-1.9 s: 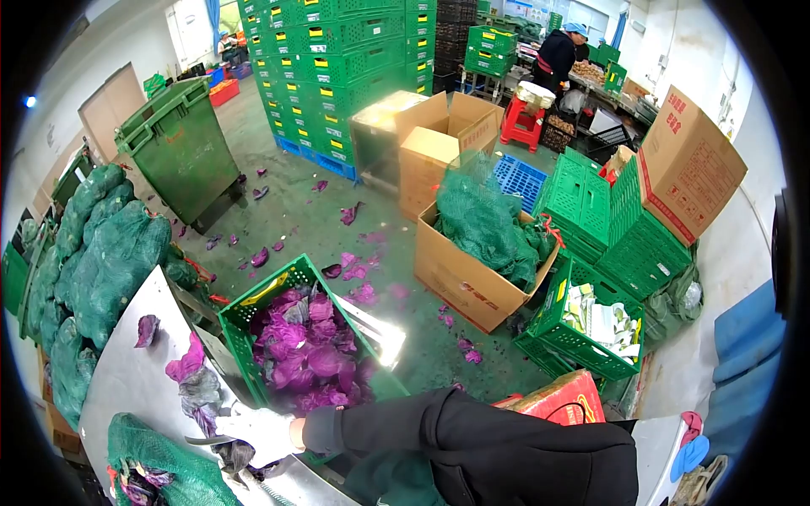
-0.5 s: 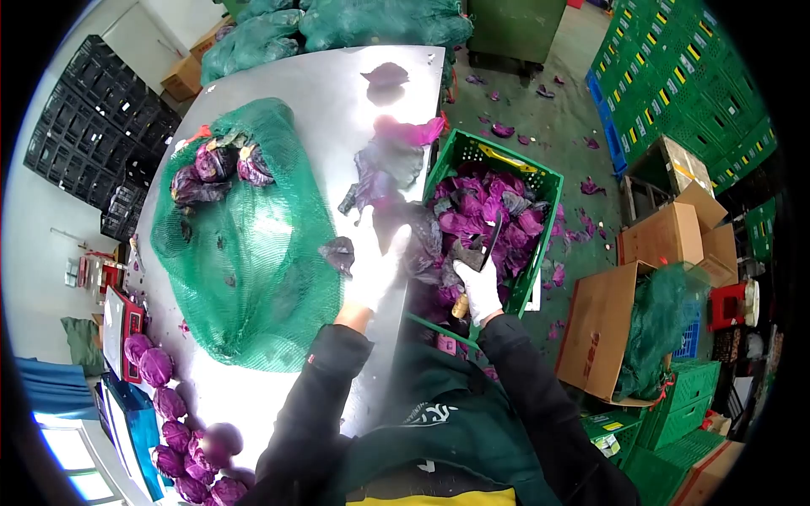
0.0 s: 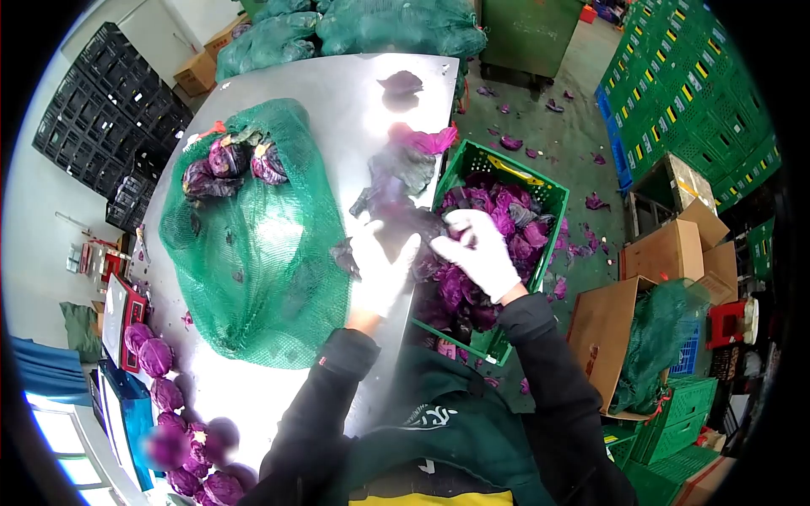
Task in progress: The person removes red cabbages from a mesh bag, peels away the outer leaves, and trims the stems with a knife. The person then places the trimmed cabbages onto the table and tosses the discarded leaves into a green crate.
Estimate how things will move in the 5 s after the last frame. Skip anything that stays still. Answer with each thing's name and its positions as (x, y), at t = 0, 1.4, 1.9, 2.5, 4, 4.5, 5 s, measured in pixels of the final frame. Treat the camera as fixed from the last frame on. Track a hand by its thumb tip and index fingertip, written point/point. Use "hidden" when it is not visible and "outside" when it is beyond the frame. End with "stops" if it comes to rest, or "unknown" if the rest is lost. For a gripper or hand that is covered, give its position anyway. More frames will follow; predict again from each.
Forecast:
knife: (440, 228) (410, 205) (402, 212) (400, 276) (397, 297) (401, 251) (402, 251)
red cabbage: (408, 238) (400, 264) (381, 287) (369, 298) (367, 311) (368, 297) (370, 307)
left hand: (411, 243)/(371, 217) (414, 298)/(380, 236) (401, 322)/(353, 262) (386, 319)/(344, 269) (381, 346)/(340, 286) (379, 330)/(335, 271) (376, 341)/(340, 279)
right hand: (439, 245)/(453, 220) (418, 223)/(432, 215) (408, 226)/(415, 222) (380, 291)/(392, 262) (406, 326)/(405, 306) (417, 272)/(417, 242) (414, 275)/(409, 266)

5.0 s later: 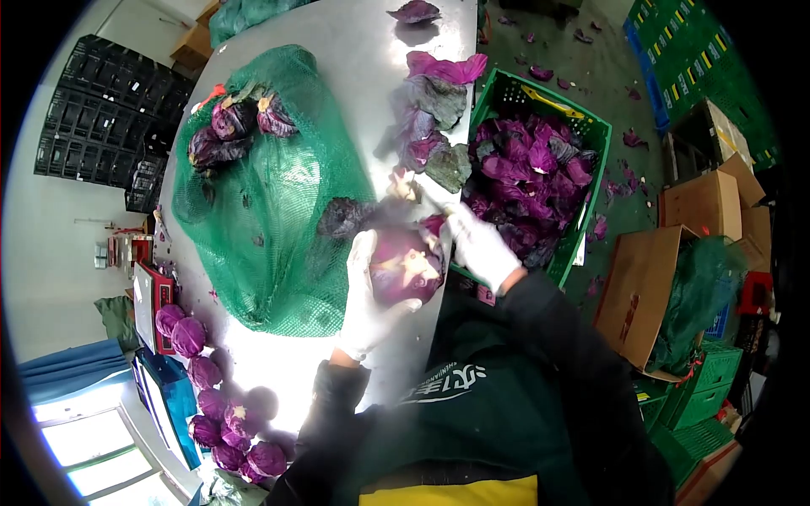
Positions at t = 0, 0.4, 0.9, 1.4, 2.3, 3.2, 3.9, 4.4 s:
knife: (437, 196) (415, 224) (420, 200) (438, 198) (494, 189) (443, 205) (443, 222) (445, 227)
red cabbage: (404, 266) (401, 269) (392, 261) (425, 261) (431, 258) (427, 246) (422, 234) (433, 231)
left hand: (413, 303)/(367, 237) (412, 310)/(359, 246) (415, 292)/(349, 253) (432, 301)/(411, 219) (445, 292)/(400, 233) (444, 288)/(397, 213) (445, 256)/(386, 202) (468, 262)/(426, 200)
right hand: (453, 224)/(446, 212) (429, 239)/(436, 230) (435, 224)/(441, 216) (458, 221)/(456, 192) (498, 208)/(492, 204) (454, 233)/(461, 216) (463, 241)/(459, 200) (461, 242)/(458, 190)

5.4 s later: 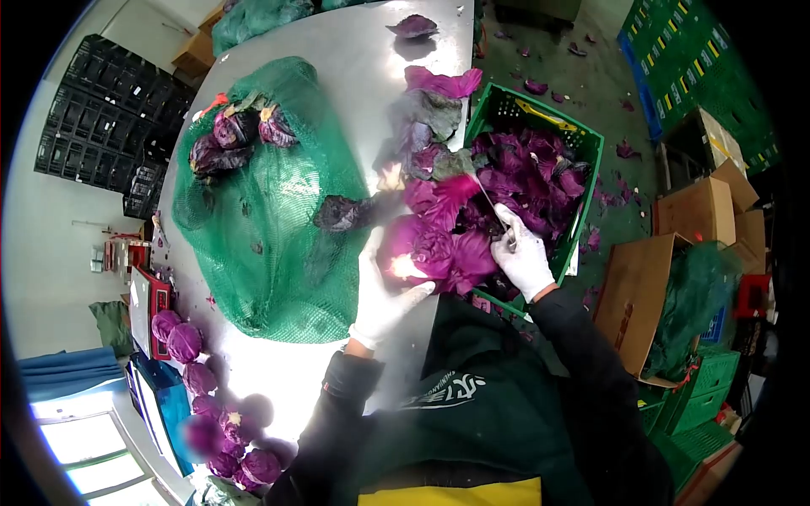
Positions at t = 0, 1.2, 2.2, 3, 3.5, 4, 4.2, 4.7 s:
knife: (487, 200) (434, 239) (476, 150) (436, 197) (391, 234) (387, 244) (413, 230) (384, 231)
red cabbage: (415, 253) (408, 272) (411, 288) (321, 327) (237, 379) (205, 492) (231, 497) (237, 482)
left hand: (432, 288)/(382, 231) (422, 302)/(393, 232) (424, 322)/(384, 255) (309, 329)/(338, 300) (229, 390)/(234, 356) (196, 488)/outside (217, 494)/outside (215, 479)/(227, 479)
right hand: (499, 245)/(497, 209) (436, 269)/(431, 237) (465, 188)/(472, 177) (424, 219)/(420, 216) (387, 254)/(388, 254) (382, 258)/(380, 251) (402, 239)/(404, 240) (386, 256)/(386, 254)

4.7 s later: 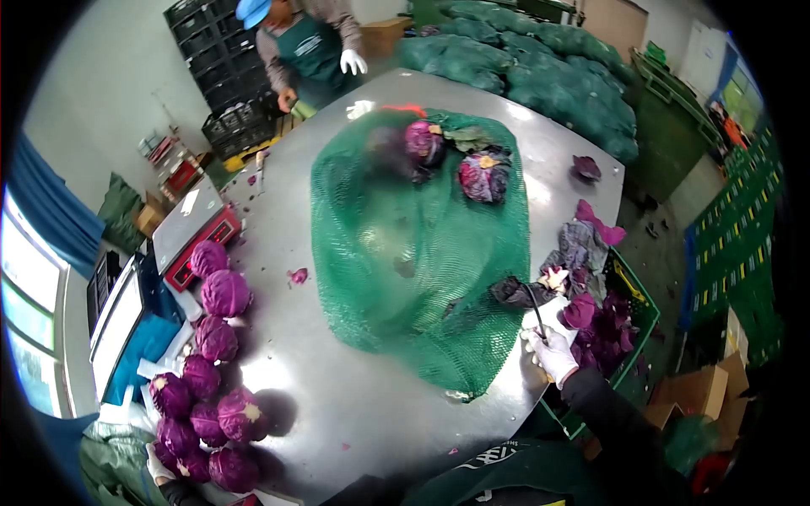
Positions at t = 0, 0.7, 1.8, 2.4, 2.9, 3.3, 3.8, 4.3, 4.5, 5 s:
knife: (537, 316) (558, 309) (574, 302) (634, 326) (622, 324) (592, 354) (562, 382) (548, 365) (572, 340) (573, 348)
red cabbage: (483, 176) (486, 168) (503, 207) (579, 334) (571, 365) (559, 364) (558, 367) (545, 373) (551, 372) (547, 354)
left hand: (145, 438)/(155, 443) (505, 183)/(491, 151) (478, 220)/(470, 201) (556, 311)/(552, 294) (573, 378)/(580, 342) (567, 377)/(558, 334) (569, 385)/(555, 339) (554, 387)/(537, 337) (558, 385)/(548, 341) (560, 361)/(543, 317)
right hand: (529, 336)/(525, 335) (549, 322)/(538, 326) (565, 311)/(551, 309) (619, 335)/(619, 325) (608, 331)/(606, 332) (589, 374)/(591, 361) (561, 396)/(563, 394) (554, 384)/(556, 372) (570, 362)/(574, 338) (579, 364)/(575, 357)

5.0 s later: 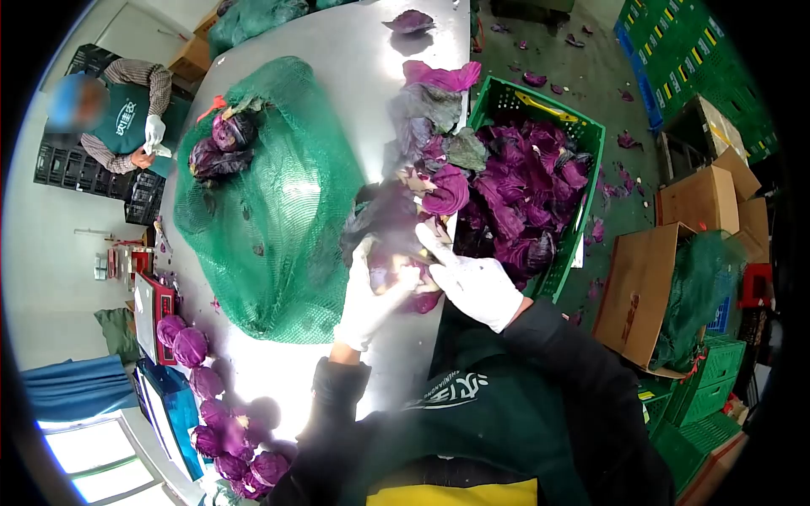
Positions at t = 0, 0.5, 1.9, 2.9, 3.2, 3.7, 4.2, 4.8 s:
knife: (424, 257) (439, 243) (457, 251) (442, 278) (458, 205) (441, 207) (441, 246) (452, 239)
red cabbage: (402, 272) (405, 287) (414, 267) (403, 286) (406, 279) (412, 273) (429, 274) (432, 274)
left hand: (413, 279)/(375, 236) (405, 295)/(363, 273) (416, 278)/(394, 232) (426, 307)/(380, 276) (423, 299)/(378, 260) (420, 301)/(389, 243) (442, 305)/(412, 241) (447, 302)/(420, 236)
right hand: (441, 273)/(436, 264) (450, 274)/(450, 235) (464, 263)/(464, 248) (441, 295)/(446, 253) (473, 234)/(474, 213) (441, 226)/(447, 205) (447, 289)/(440, 237) (459, 264)/(457, 235)

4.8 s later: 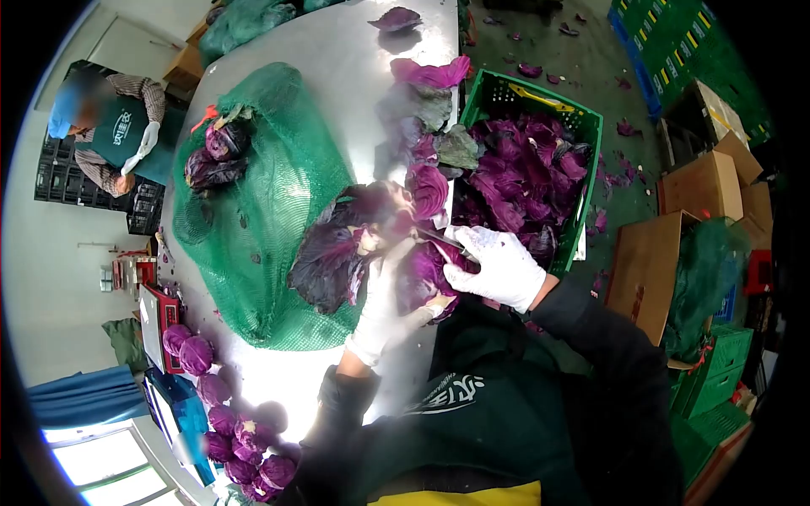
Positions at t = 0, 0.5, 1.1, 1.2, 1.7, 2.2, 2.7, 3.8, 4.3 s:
knife: (443, 242) (446, 231) (429, 281) (432, 277) (464, 185) (407, 247) (489, 208) (439, 250) (489, 184)
red cabbage: (424, 278) (407, 274) (413, 270) (414, 266) (417, 266) (420, 269) (418, 263) (429, 249) (430, 251)
left hand: (441, 305)/(410, 240) (413, 304)/(372, 251) (429, 290)/(386, 249) (430, 286)/(385, 247) (430, 292)/(389, 249) (432, 294)/(398, 231) (423, 281)/(385, 241) (449, 280)/(401, 225) (450, 281)/(395, 225)
right hand: (452, 268)/(449, 237) (452, 262)/(463, 216) (454, 302)/(455, 248) (456, 295)/(455, 240) (475, 200)/(467, 206) (438, 250)/(429, 195) (462, 224)/(481, 195) (455, 272)/(472, 225) (495, 206)/(500, 179)

